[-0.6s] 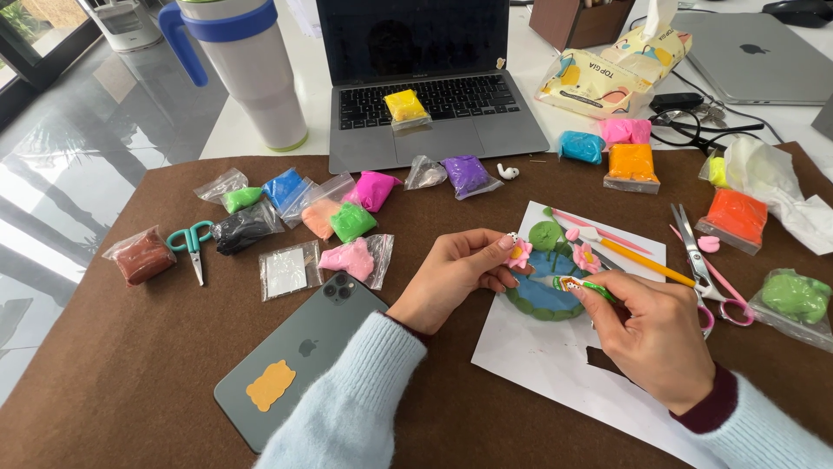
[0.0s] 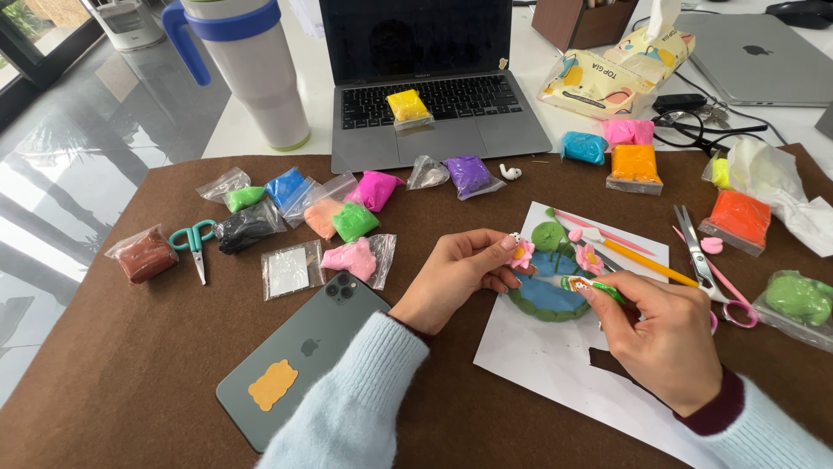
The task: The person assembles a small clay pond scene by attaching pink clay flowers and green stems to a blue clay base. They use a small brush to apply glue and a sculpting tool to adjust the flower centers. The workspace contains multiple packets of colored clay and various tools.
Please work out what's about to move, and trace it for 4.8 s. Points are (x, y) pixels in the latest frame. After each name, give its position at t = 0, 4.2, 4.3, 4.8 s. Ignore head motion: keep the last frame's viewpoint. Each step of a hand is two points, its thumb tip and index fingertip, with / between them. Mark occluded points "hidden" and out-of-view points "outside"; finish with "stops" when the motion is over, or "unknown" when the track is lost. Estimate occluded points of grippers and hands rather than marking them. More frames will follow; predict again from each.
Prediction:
green and orange glue tube: (587, 287) (805, 234) (763, 222) (616, 242)
right hand: (588, 288)/(593, 292) (791, 219)/(782, 235) (775, 218)/(761, 231) (601, 248)/(603, 254)

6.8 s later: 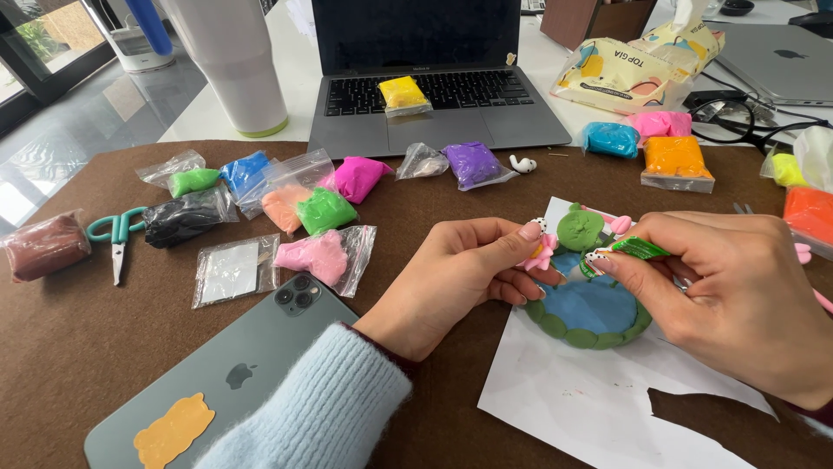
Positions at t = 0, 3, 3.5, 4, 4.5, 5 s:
green and orange glue tube: (613, 254) hidden hidden outside (688, 276) hidden
pink clay flower with yellow center: (539, 249) hidden (520, 255) (513, 246) (532, 253) (543, 249)

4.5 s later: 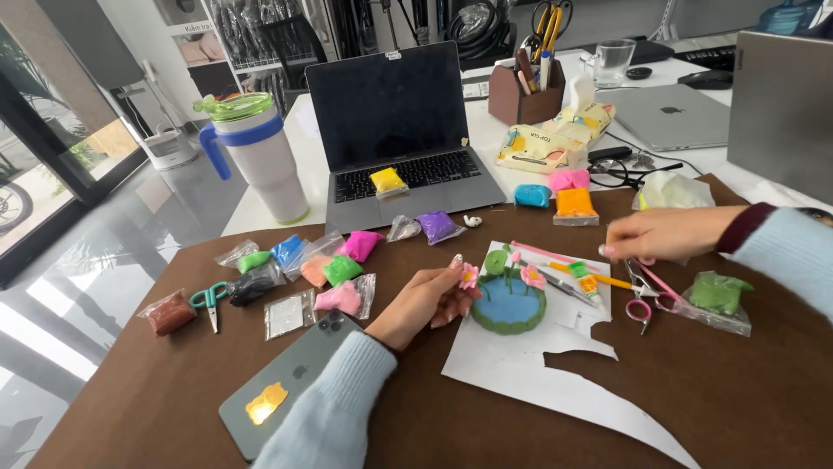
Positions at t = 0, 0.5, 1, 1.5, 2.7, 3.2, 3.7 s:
left hand: (462, 260)/(478, 300) (472, 261)/(484, 296) (471, 263)/(482, 293) (472, 262)/(478, 292) (472, 264)/(478, 292) (470, 263)/(476, 291) (458, 267)/(466, 281)
right hand: (604, 250)/(623, 264) (541, 272)/(537, 268) (499, 284)/(494, 274) (491, 287)/(490, 283) stops

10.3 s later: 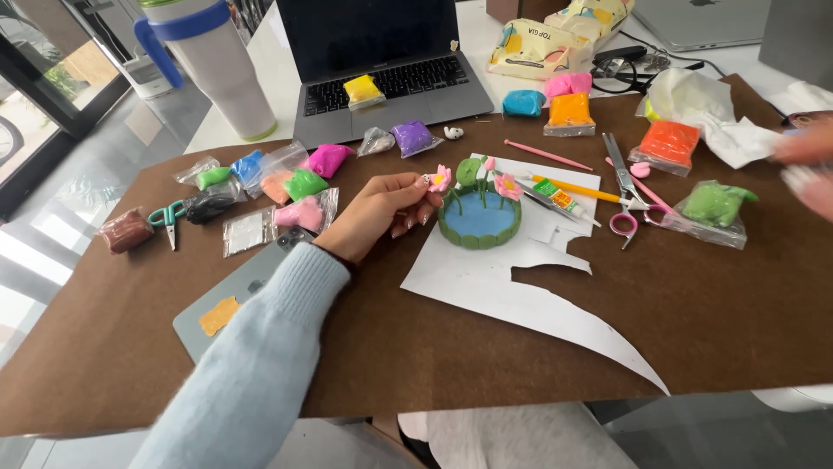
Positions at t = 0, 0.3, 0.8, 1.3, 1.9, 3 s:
right hand: (791, 176)/(771, 146) (544, 119)/(533, 117) (552, 131)/(547, 127) (558, 130)/(551, 132) (550, 137)/(546, 141) (443, 170)/(460, 176)

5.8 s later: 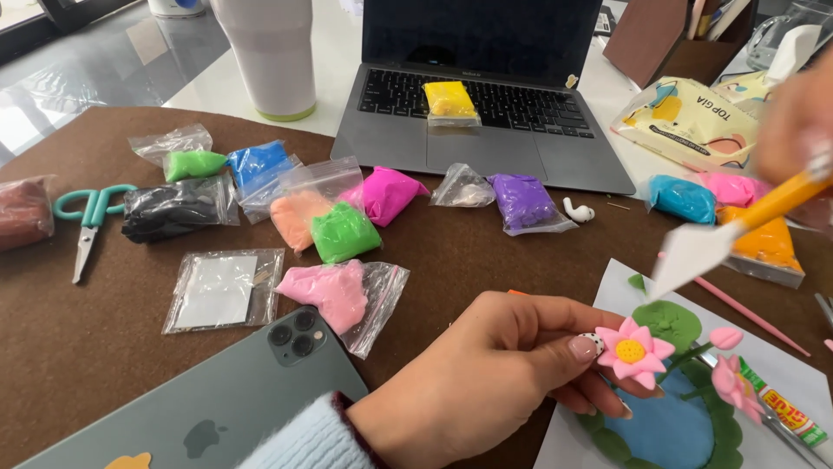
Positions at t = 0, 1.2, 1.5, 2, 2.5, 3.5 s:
pink clay flower with yellow center: (631, 352) (644, 368) (644, 367) (643, 366) (644, 372) (627, 369)
orange sculpting tool with white tips: (778, 202) (512, 221) (516, 224) (511, 226) (744, 83) (659, 160)
left hand: (601, 343)/(640, 342) (615, 350)/(641, 393) (612, 349)/(641, 390) (613, 346)/(635, 386) (610, 357)/(653, 385) (605, 384)/(644, 362)
right hand: (825, 143)/(783, 171) (515, 255)/(570, 287) (524, 260)/(572, 285) (518, 261)/(568, 287) (728, 90)/(720, 131) (624, 207)/(629, 228)

